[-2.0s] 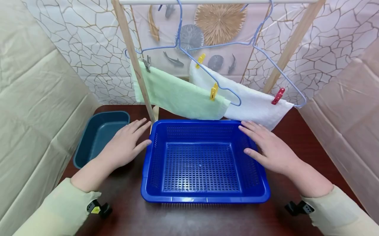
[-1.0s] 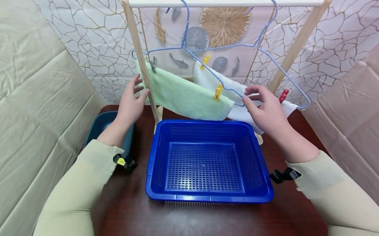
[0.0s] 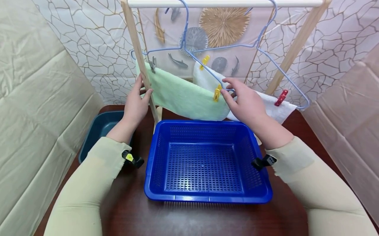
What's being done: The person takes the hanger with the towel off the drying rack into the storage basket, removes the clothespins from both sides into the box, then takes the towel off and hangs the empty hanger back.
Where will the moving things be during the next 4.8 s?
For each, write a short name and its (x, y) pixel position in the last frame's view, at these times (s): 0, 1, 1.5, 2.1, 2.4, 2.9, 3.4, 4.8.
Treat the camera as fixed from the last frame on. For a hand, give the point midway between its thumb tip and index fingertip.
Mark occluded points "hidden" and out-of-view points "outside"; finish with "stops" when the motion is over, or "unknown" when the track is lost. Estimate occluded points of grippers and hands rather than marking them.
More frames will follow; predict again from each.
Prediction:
blue wire hanger: (184, 49) (184, 48) (183, 47) (186, 37) (189, 33) (198, 31) (207, 35) (230, 77)
light green towel: (185, 97) (187, 96) (186, 95) (188, 91) (188, 91) (194, 92) (198, 95) (213, 129)
gray clothespin: (153, 64) (155, 64) (154, 64) (154, 56) (155, 53) (159, 51) (164, 55) (178, 94)
yellow clothespin: (217, 93) (218, 92) (219, 90) (222, 85) (225, 83) (233, 85) (244, 92) (268, 127)
right hand: (225, 85) (224, 85) (225, 83) (228, 77) (232, 76) (240, 78) (252, 84) (278, 119)

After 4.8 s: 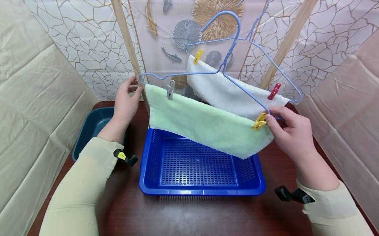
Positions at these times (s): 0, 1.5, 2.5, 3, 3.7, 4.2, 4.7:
blue wire hanger: (222, 71) (217, 82) (214, 86) stops
light green towel: (206, 125) (212, 134) (210, 136) stops
gray clothespin: (170, 89) (170, 102) (168, 105) (165, 109) (163, 113) (161, 113) (158, 107)
yellow clothespin: (260, 121) (258, 127) (256, 128) stops
left hand: (144, 81) (169, 103) (173, 105) (171, 109) (166, 111) (161, 107) (156, 103)
right hand: (269, 113) (266, 120) unknown

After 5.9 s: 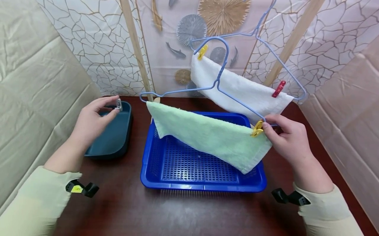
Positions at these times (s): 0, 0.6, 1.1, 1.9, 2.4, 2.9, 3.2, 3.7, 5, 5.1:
blue wire hanger: (217, 86) (216, 87) (216, 87) (216, 87) (216, 87) (214, 87) (214, 86) (213, 83) (209, 80) (208, 81)
gray clothespin: (118, 105) (107, 113) hidden hidden (119, 119) stops
yellow clothespin: (257, 128) (257, 128) (257, 128) (257, 128) (257, 129) (256, 128) (255, 127) (254, 127) (250, 125) (249, 126)
left hand: (124, 102) (116, 112) (120, 114) (120, 117) (120, 119) (120, 116) (121, 112) (125, 109) (173, 115) (178, 115)

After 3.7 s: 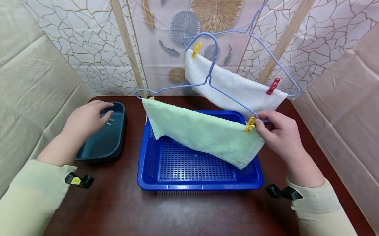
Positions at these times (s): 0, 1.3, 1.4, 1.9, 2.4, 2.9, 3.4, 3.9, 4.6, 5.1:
blue wire hanger: (208, 81) (203, 79) (202, 79) (201, 79) stops
light green towel: (203, 130) (199, 130) (199, 130) (201, 132) (207, 141) (181, 122) stops
yellow clothespin: (250, 125) (246, 123) (245, 124) (243, 124) (241, 125) (241, 124) (241, 124) (241, 125) (240, 129) (237, 119)
left hand: (118, 109) (168, 115) (173, 115) (201, 118) (229, 125) (246, 124) (247, 126) (248, 126) (244, 132) (240, 118)
right hand: (259, 120) (257, 120) (256, 120) (253, 120) stops

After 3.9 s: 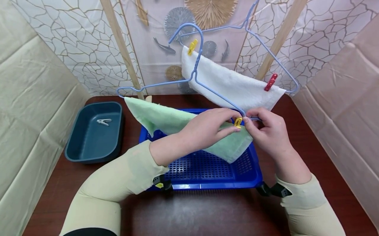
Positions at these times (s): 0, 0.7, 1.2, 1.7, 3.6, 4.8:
blue wire hanger: (194, 77) (192, 78) (194, 76) (194, 76) (203, 77) (206, 78)
light green towel: (176, 121) (176, 122) (176, 122) (200, 138) (195, 131) (197, 130)
yellow clothespin: (237, 123) (237, 127) (233, 118) (223, 113) (108, 121) (97, 130)
left hand: (244, 124) (241, 130) (236, 116) (226, 110) (125, 117) (110, 128)
right hand: (248, 118) (248, 119) (248, 118) (249, 118) (257, 120) (259, 119)

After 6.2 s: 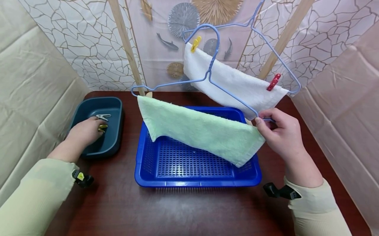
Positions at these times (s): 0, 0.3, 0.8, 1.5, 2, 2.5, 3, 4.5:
blue wire hanger: (208, 77) (208, 77) (208, 76) (210, 76) (211, 75) (216, 73) (215, 73) (218, 71)
left hand: (110, 128) (108, 127) (107, 120) (131, 103) (145, 103) (145, 101) (144, 102) (148, 104)
right hand: (260, 119) (260, 118) (259, 118) (262, 118) (265, 119) (267, 118) (265, 117) (269, 116)

